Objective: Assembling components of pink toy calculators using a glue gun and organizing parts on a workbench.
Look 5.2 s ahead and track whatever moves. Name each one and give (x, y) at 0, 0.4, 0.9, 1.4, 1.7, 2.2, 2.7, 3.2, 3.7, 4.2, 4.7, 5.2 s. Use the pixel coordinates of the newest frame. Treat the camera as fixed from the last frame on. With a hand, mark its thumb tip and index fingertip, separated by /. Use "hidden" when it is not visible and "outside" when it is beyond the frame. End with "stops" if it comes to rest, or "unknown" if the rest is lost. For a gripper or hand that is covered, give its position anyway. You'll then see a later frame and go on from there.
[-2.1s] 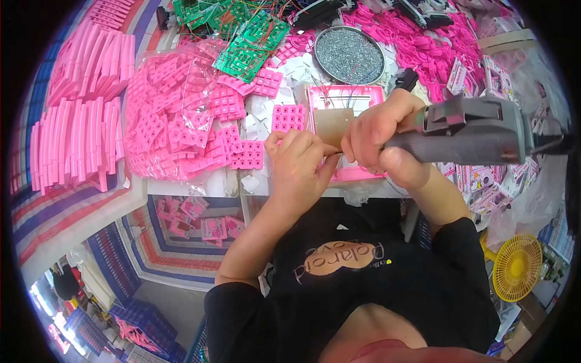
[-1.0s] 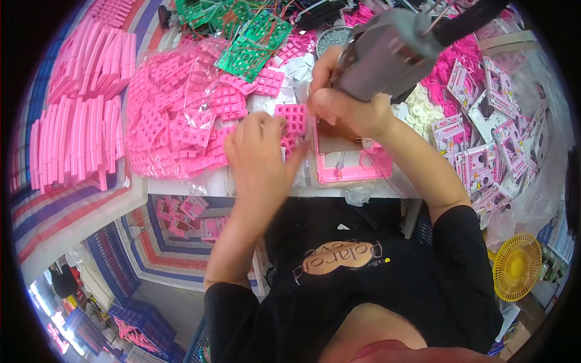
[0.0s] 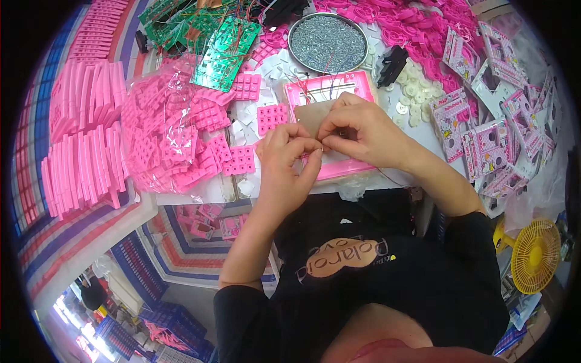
small white adhesive square: hidden hidden hidden (333, 150) (337, 150) (323, 150) (322, 147) (325, 153) (321, 157) hidden hidden hidden
left hand: (315, 153)/(313, 149) (316, 151)/(315, 148) (319, 154)/(316, 151) (331, 159)/(327, 153) (333, 160)/(330, 154) (322, 148)/(322, 148) (316, 150)/(316, 149) (315, 163)/(316, 154) (314, 161)/(314, 156) (313, 161)/(322, 151) (282, 165)/(280, 160) (292, 127)/(287, 113)
right hand: (329, 141)/(326, 137) (335, 144)/(329, 136) (337, 159)/(333, 150) (340, 156)/(342, 153) (341, 153)/(342, 151) (333, 160)/(331, 152) (338, 154)/(332, 142) (345, 171)/(341, 163) (337, 174)/(332, 166) (334, 176)/(330, 164) (334, 175)/(322, 157) (337, 182)/(320, 161)

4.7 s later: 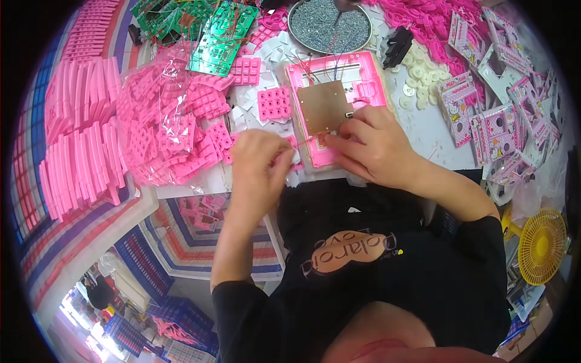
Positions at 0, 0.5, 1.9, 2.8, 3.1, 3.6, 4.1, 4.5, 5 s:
left hand: (286, 151)/(284, 146) (296, 110)/(290, 95) (271, 131)/(269, 116) (364, 127)/(370, 108) (354, 162)/(361, 150) (356, 168)/(370, 157) (352, 171)/(375, 153) (334, 138)/(333, 122) (298, 61)/(294, 56)
right hand: (341, 160)/(329, 141) (345, 168)/(326, 145) (372, 121)/(372, 111) (387, 163)/(385, 154) (385, 168)/(385, 164) (384, 157)/(389, 149) (403, 179)/(385, 155) (337, 75)/(349, 76) (332, 89)/(332, 79)

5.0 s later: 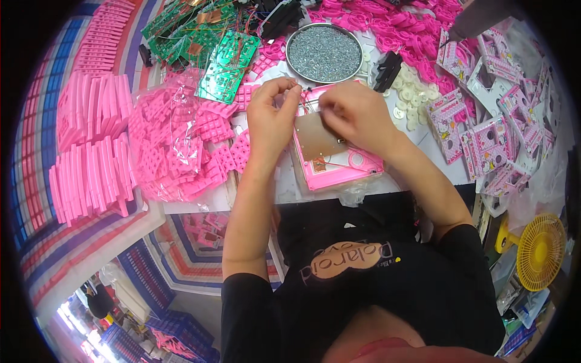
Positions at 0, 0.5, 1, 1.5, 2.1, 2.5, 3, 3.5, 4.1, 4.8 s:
left hand: (294, 89)/(291, 84) (298, 103)/(296, 97) (316, 107)/(314, 101) (303, 101)/(303, 96) (315, 102)/(315, 94) (331, 113)/(328, 107) (338, 116)/(337, 111) (336, 114)/(330, 110) (333, 109)/(328, 104) (329, 102)/(330, 98)
right hand: (325, 115)/(325, 106) (333, 149)/(316, 140) (351, 104)/(355, 94) (322, 130)/(321, 119) (345, 113)/(342, 106) (355, 142)/(355, 135) (355, 136)/(353, 127) (355, 130)/(356, 122) (349, 119)/(348, 111) (350, 128)/(347, 118)

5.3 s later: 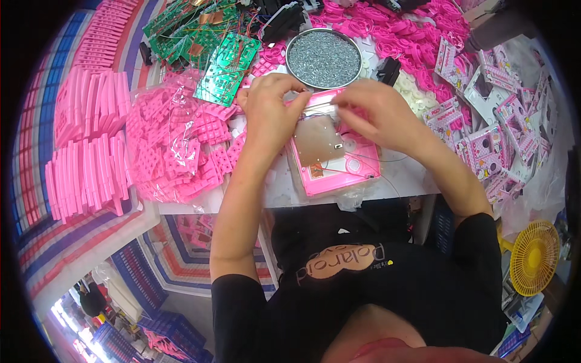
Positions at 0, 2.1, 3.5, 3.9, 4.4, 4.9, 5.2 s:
black and grey plastic module: hidden outside (319, 119) (321, 124) (317, 136) (320, 136) (324, 132)
left hand: (306, 96)/(298, 87) (313, 133)/(313, 128) (297, 118)/(297, 112) (307, 125)/(303, 119) (313, 132)/(311, 124) (316, 127)/(310, 124) (315, 117)/(307, 113)
right hand: (341, 115)/(340, 106) (345, 4)/outside (335, 125)/(331, 105) (335, 129)/(327, 113) (339, 140)/(326, 127) (346, 150)/(334, 130) (364, 118)/(345, 92)

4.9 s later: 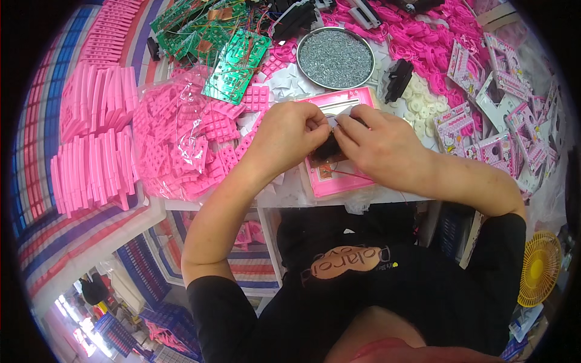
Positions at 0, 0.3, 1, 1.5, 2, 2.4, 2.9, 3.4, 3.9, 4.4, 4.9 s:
grey electric screwdriver: (503, 24) (503, 24) (408, 16) (516, 138) (505, 153) (468, 105) (443, 107) outside outside (421, 5) (410, 15)
black and grey plastic module: (330, 141) (334, 136) (345, 128) (345, 128) (340, 130) (329, 139) (323, 142) (331, 121) (332, 110) (331, 107) (334, 103)
left hand: (325, 129)/(319, 125) (325, 118)/(317, 113) (345, 45)/(326, 44) (347, 164)/(349, 156) (344, 158)/(333, 140) (329, 157)/(319, 133) (331, 153)/(321, 131) (326, 139)/(306, 112) (326, 142)/(314, 108) (324, 135)/(316, 110) (328, 60)/(323, 57)
right hand: (356, 153)/(343, 132) (375, 122)/(356, 94) (394, 7)/outside (452, 160)/(434, 91) (411, 178)/(406, 121) (341, 121)/(345, 89) (313, 131)/(321, 109) (352, 130)/(329, 97) (342, 101)/(334, 89) (347, 115)/(342, 101) (401, 71)/(382, 27)

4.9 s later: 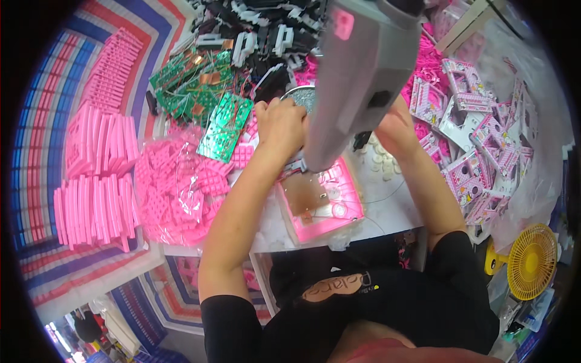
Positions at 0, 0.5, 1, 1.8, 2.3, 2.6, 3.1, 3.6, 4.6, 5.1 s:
grey electric screwdriver: (361, 73) (428, 98) (427, 129) (359, 96) (389, 25) stops
pink calculator casing with circuit board: (318, 193) (318, 193) (318, 193) (320, 195) (298, 198) (213, 295) hidden hidden hidden hidden
black and grey plastic module: (295, 168) (295, 168) (295, 168) (306, 156) (276, 196) (193, 291) hidden hidden hidden hidden
small magenta plastic piece: hidden hidden hidden hidden hidden (368, 92) (335, 202) (340, 189) (335, 191) (340, 187)
empty pink calculator casing: hidden hidden hidden hidden (80, 139) (80, 139) (80, 139) (80, 139) (83, 134) (161, 93)
left hand: (303, 116)/(299, 113) (319, 184)/(317, 184) (324, 188)/(320, 187) (314, 167)/(312, 158) (272, 209)/(264, 184) (198, 297)/(185, 278) (332, 210)/(327, 187) (331, 232)/(331, 204) (95, 137)/(78, 141) (174, 155)/(157, 158)
right hand: (353, 127)/(337, 90) (331, 148)/(333, 112) (331, 171)/(336, 136) (309, 124)/(314, 117) (384, 73)/(381, 63) (364, 88)/(373, 86) (343, 196)/(340, 187) (348, 182)/(349, 178) (377, 169)/(373, 160) (339, 187)/(329, 151)

